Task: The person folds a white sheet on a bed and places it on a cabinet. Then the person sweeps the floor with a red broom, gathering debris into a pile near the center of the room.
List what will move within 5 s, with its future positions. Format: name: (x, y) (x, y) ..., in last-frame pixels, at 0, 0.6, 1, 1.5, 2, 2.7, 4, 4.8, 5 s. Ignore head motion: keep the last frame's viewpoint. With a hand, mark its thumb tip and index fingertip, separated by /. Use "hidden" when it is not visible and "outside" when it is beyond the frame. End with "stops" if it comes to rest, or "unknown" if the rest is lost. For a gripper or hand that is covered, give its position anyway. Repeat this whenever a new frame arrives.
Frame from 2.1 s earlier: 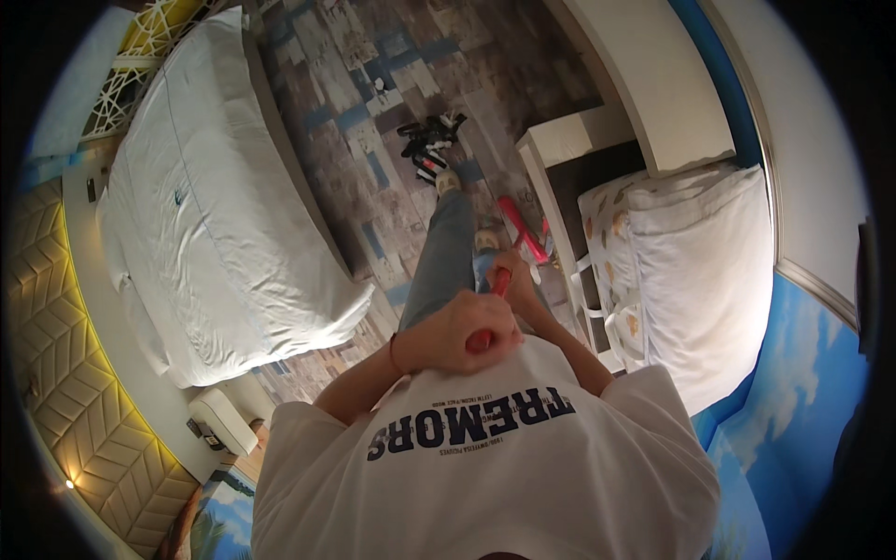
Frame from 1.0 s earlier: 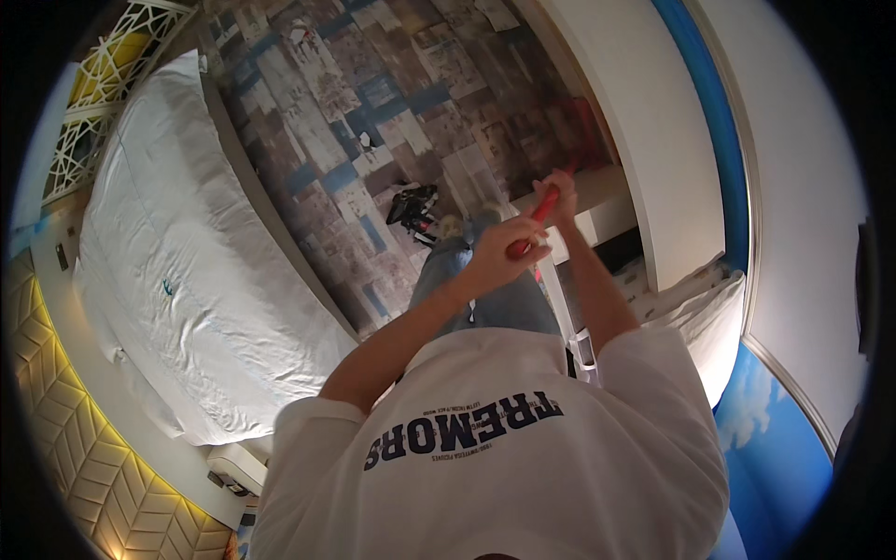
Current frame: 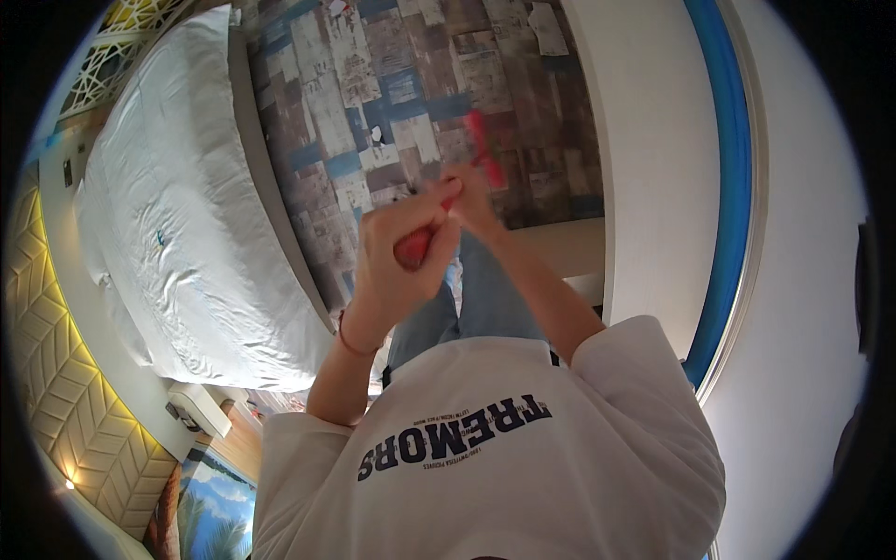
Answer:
red broom: (462, 186) (524, 88) (466, 22) outside outside outside hidden hidden hidden
teal scrap: hidden outside outside outside outside outside outside outside (338, 14)
white and red paper scrap: (337, 7) (337, 7) (337, 7) (337, 7) (337, 7) (337, 7) (337, 7) outside outside
left hand: (451, 225)/(444, 231) (501, 163)/(483, 166) (445, 28)/(430, 37) outside outside unknown
right hand: (431, 191)/(441, 186) (502, 98)/(517, 100) (462, 54)/(471, 49) outside outside outside outside outside outside

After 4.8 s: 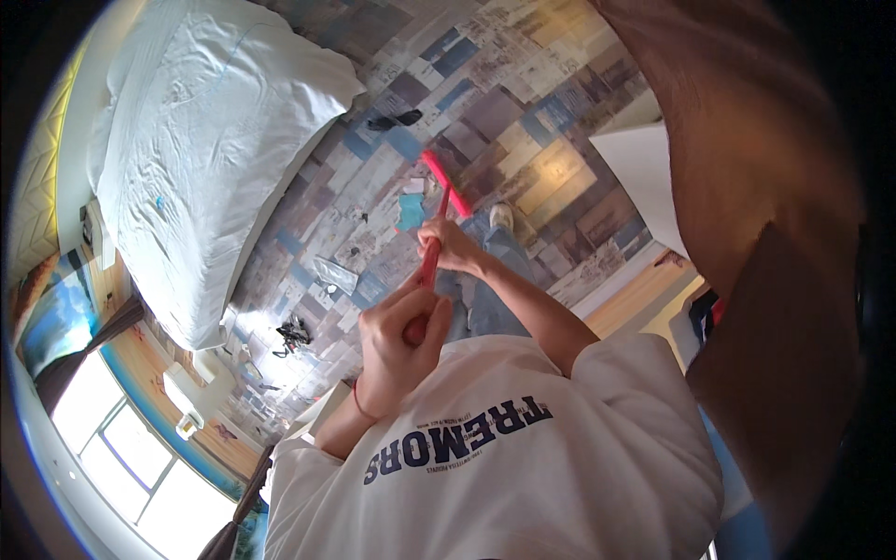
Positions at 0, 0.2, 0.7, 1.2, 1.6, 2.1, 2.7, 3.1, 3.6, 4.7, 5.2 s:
red broom: (437, 235) (471, 204) (431, 137) (376, 135) outside outside outside outside outside outside outside
teal scrap: (410, 211) (394, 224) (394, 224) (394, 224) (394, 224) (394, 224) (394, 224) (394, 224) (394, 224) (394, 224) hidden
black plastic strip: (395, 120) (395, 120) (395, 120) (317, 153) (262, 186) (262, 186) hidden hidden hidden hidden hidden
left hand: (437, 302)/(433, 314) (461, 294)/(455, 302) (404, 182)/(406, 195) (413, 147)/(401, 158) outside/(427, 5) outside outside outside unknown
right hand: (420, 251)/(432, 248) (453, 222)/(465, 219) (414, 160)/(419, 155) (376, 172)/(385, 163) (459, 25)/(470, 19) (354, 22)/(359, 13) outside outside outside outside outside

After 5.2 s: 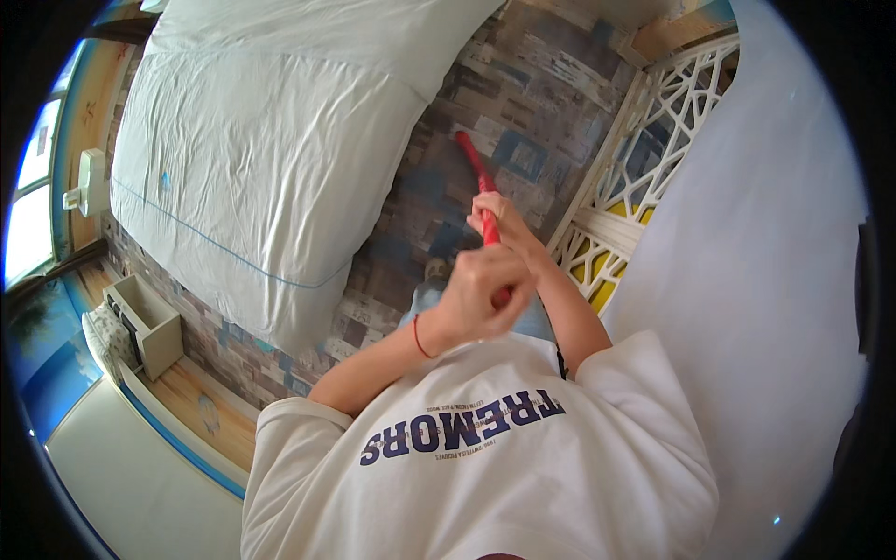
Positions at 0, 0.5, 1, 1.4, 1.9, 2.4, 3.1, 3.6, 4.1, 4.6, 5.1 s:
red broom: (489, 210) (577, 124) (606, 68) (607, 29) outside (519, 6) (482, 151) (473, 278) (497, 258) (486, 177) (504, 222)
left hand: (522, 279)/(515, 291) (608, 149)/(604, 161) (656, 88)/(656, 104) (638, 17)/(638, 25) outside (510, 31)/(527, 31) (491, 229)/(500, 229) (530, 382)/(544, 378) (533, 349)/(546, 341) (523, 247)/(528, 244) (560, 297)/(566, 293)
right hand: (470, 221)/(482, 219) (549, 137)/(555, 139) (567, 90)/(579, 92) (582, 52)/(593, 54) outside (518, 46)/(521, 41) (493, 152)/(491, 150) (501, 286)/(497, 285) (518, 242)/(514, 239) (499, 167)/(494, 165) (524, 220)/(519, 221)

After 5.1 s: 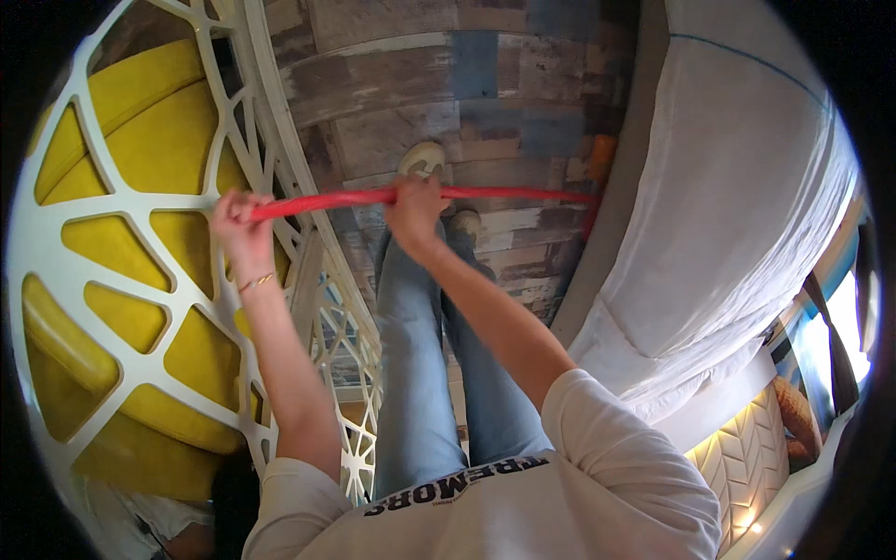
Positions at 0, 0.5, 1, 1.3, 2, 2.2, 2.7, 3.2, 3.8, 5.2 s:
red broom: (427, 193) (382, 275) (465, 228) outside (567, 43) (608, 84) hidden outside hidden hidden
torn orange cardboard packet: (601, 155) (614, 86) (656, 119) outside outside outside outside outside hidden hidden
right hand: (391, 203)/(397, 193) (253, 365)/(261, 358) (394, 196)/(409, 202) (286, 73)/(327, 93) (456, 92)/(460, 88) (531, 107)/(529, 107) outside outside unknown

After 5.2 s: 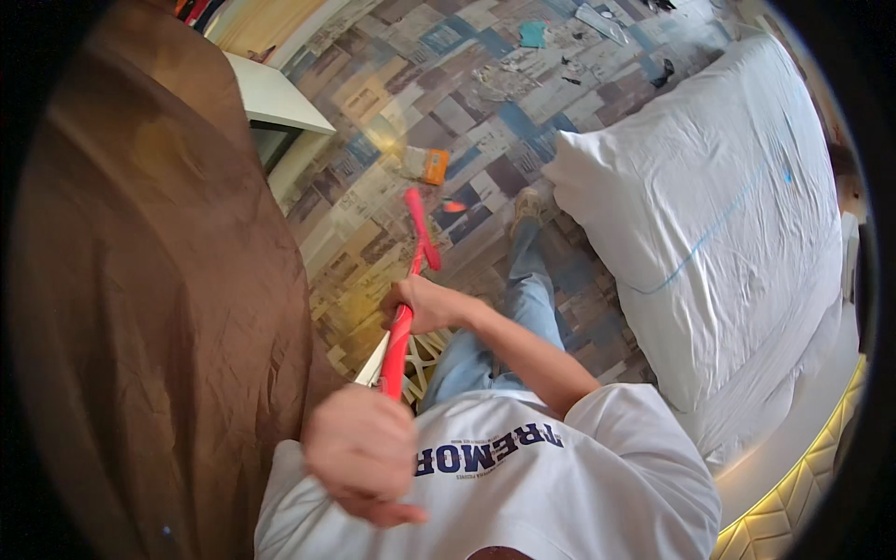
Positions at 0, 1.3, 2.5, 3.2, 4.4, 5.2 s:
red broom: (406, 301) outside outside outside outside outside
left hand: (426, 512)/(387, 484) outside unknown
right hand: (390, 322)/(401, 313) (428, 46)/(435, 42) outside outside outside (583, 12)/(586, 13)

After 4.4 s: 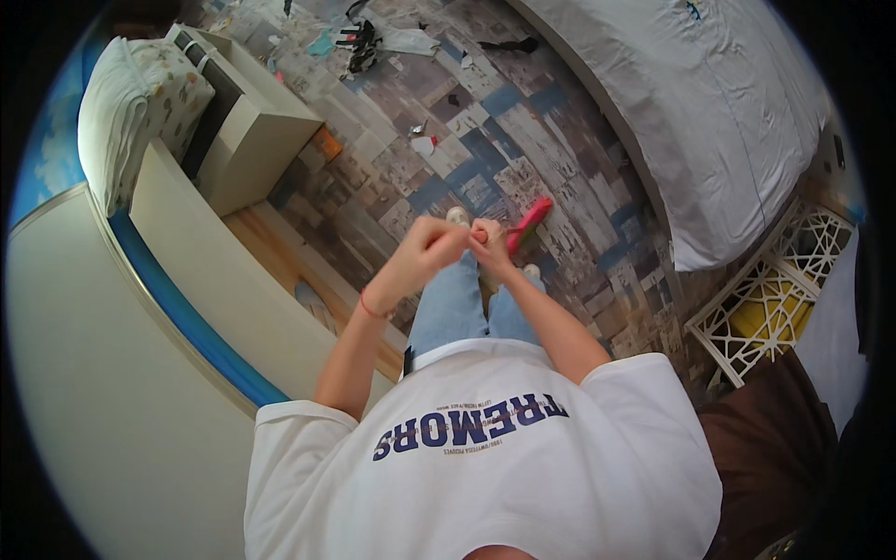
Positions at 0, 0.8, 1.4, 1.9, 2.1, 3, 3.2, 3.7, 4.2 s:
red broom: (489, 237) (584, 213) (515, 137) (381, 111) (430, 136) (497, 74) (534, 124) (467, 64) (354, 17)
black plastic strip: (510, 45) (510, 45) (510, 45) (487, 50) (448, 46) (406, 42) stops
left hand: (455, 231)/(447, 259) (541, 185)/(546, 199) (424, 146)/(428, 158) (292, 227)/(300, 244) (310, 229)/(316, 251) (334, 73)/(351, 104) (429, 96)/(435, 110) (367, 66)/(368, 76) (265, 86)/(270, 92)
right hand: (461, 229)/(476, 236) (566, 221)/(571, 222) (508, 151)/(509, 148) (372, 137)/(373, 133) (415, 166)/(417, 160) (476, 115)/(481, 106) (518, 149)/(525, 145) (467, 82)/(475, 82) (357, 36)/(361, 32)

